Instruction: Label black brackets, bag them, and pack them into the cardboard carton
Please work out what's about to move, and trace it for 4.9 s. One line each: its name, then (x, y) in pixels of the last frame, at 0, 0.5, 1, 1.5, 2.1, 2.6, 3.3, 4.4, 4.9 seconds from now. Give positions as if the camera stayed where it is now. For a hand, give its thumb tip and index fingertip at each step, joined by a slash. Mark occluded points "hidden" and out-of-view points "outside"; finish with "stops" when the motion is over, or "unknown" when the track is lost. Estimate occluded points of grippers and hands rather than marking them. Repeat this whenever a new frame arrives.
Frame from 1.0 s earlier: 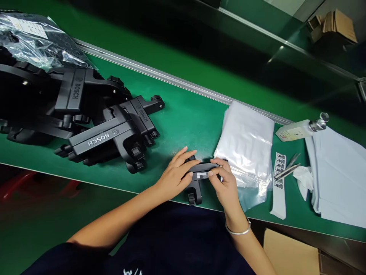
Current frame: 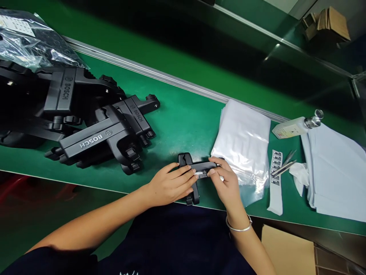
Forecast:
black Bosch bracket: (196, 171) (198, 171) (197, 171) (198, 174) (241, 204) (276, 211) (247, 197) (257, 208) (243, 200)
small black-and-white label: (201, 174) (201, 174) (201, 174) (201, 177) (242, 211) (275, 219) (248, 202) (260, 215) (246, 205)
clear plastic bag: (242, 145) (242, 145) (242, 145) (242, 145) (242, 145) (240, 151) (249, 151) (231, 145) (239, 152)
left hand: (192, 187)/(199, 180) (192, 190)/(202, 180) (194, 196)/(204, 178) (185, 190)/(194, 182) (259, 198)/(251, 169) (236, 155)/(232, 159) (241, 163)/(236, 165) (230, 162)/(231, 166) (232, 170)/(232, 172)
right hand: (211, 170)/(208, 176) (214, 175)/(212, 164) (214, 175)/(212, 165) (212, 178)/(211, 162) (247, 224)/(244, 190) (292, 237)/(274, 213) (264, 217)/(248, 199) (284, 232)/(258, 209) (265, 215)/(248, 207)

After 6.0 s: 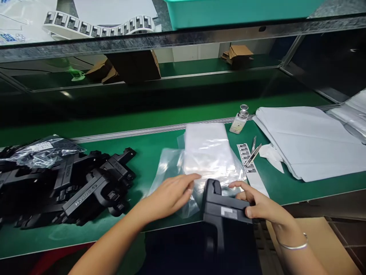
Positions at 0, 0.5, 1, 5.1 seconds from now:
black Bosch bracket: (223, 210) (202, 189) (192, 185) hidden
small black-and-white label: (229, 213) (208, 201) (190, 191) hidden
clear plastic bag: (174, 180) (180, 181) (201, 195) hidden
black Bosch bracket: (91, 192) (91, 192) (91, 192) (73, 203)
left hand: (189, 187)/(199, 178) (194, 210)/(206, 203) (226, 239)/(242, 226) (102, 188)/(107, 173)
right hand: (244, 214)/(228, 189) (215, 198)/(220, 181) (202, 196)/(204, 175) unknown

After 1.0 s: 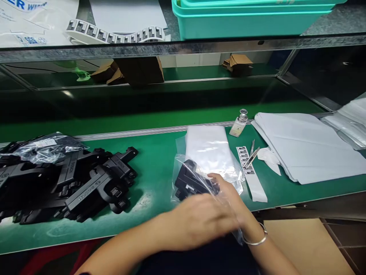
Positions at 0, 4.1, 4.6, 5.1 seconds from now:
black Bosch bracket: (94, 189) (87, 194) (140, 195) (193, 196)
left hand: (227, 231)/(242, 219) (107, 183)/(112, 169) unknown

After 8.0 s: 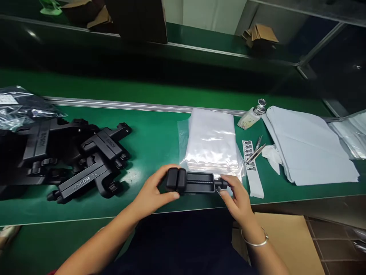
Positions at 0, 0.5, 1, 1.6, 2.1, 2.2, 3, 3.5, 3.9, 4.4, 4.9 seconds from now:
black Bosch bracket: (192, 183) (189, 185) (188, 181) (185, 176) (194, 173) (196, 173) (189, 171) (184, 171) (174, 165) (198, 169) (201, 184)
left hand: (181, 192)/(182, 170) (183, 195)/(180, 173) (180, 187)/(176, 167) (177, 164)/(177, 161) (177, 160)/(182, 158) (179, 162)/(184, 158) (168, 171)/(173, 158) (159, 162)/(169, 158) (153, 150)/(167, 157) (177, 167)/(186, 151) (194, 171)/(194, 155)
right hand: (222, 189)/(219, 177) (222, 181)/(214, 180) (220, 181)/(213, 178) (217, 176)/(214, 185) (216, 175)/(214, 168) (219, 172)/(216, 169) (211, 167)/(209, 166) (207, 170)/(204, 165) (170, 196)/(179, 194) (210, 168)/(204, 161) unknown

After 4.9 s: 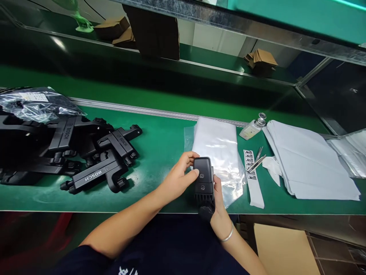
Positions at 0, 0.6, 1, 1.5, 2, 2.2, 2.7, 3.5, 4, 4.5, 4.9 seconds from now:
black Bosch bracket: (204, 185) (206, 181) (197, 180) (183, 185) (166, 166) (170, 166) (170, 166) (170, 166) (177, 176) (174, 177) (174, 177)
small black-and-white label: hidden hidden hidden hidden hidden hidden (259, 195) (262, 192) (181, 176) (178, 179) (178, 179)
white label backing strip: (252, 178) (252, 178) (252, 178) (252, 178) (250, 178) (255, 183) (252, 195) (255, 191) (253, 186) stops
left hand: (200, 172)/(200, 157) (188, 193)/(184, 155) (179, 173)/(185, 174) (178, 166)/(184, 175) (163, 161)/(156, 146) (199, 175)/(195, 166) (264, 196)/(257, 191) (225, 183)/(229, 175) (168, 173)/(176, 166) stops

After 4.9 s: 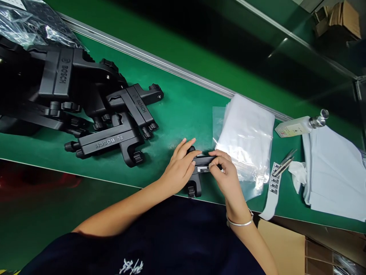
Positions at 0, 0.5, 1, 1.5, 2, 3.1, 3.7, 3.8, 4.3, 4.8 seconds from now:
black Bosch bracket: (198, 166) (199, 166) (199, 165) (198, 165) (201, 164) (244, 195) (274, 213) (269, 207) (249, 200) (243, 194)
small black-and-white label: (203, 169) (203, 169) (203, 169) (204, 168) (205, 168) (243, 202) (272, 218) (267, 214) (250, 208) (243, 200)
clear plastic bag: (242, 135) (242, 135) (242, 135) (242, 135) (242, 135) (242, 135) (213, 148) (202, 152) (193, 126) (194, 124)
left hand: (191, 161)/(201, 153) (191, 161)/(201, 154) (190, 161)/(200, 152) (195, 179)/(202, 172) (197, 183)/(207, 169) (248, 177)/(249, 164) (205, 170)/(203, 169) (197, 191)/(204, 178) (198, 160)/(198, 152) (193, 151)/(192, 155)
right hand: (211, 165)/(212, 170) (211, 165)/(212, 170) (211, 165)/(212, 170) (217, 162)/(216, 165) (217, 168)/(215, 151) (261, 215)/(251, 191) (288, 234)/(275, 214) (283, 228)/(270, 208) (269, 221)/(255, 200) (262, 213)/(247, 194)

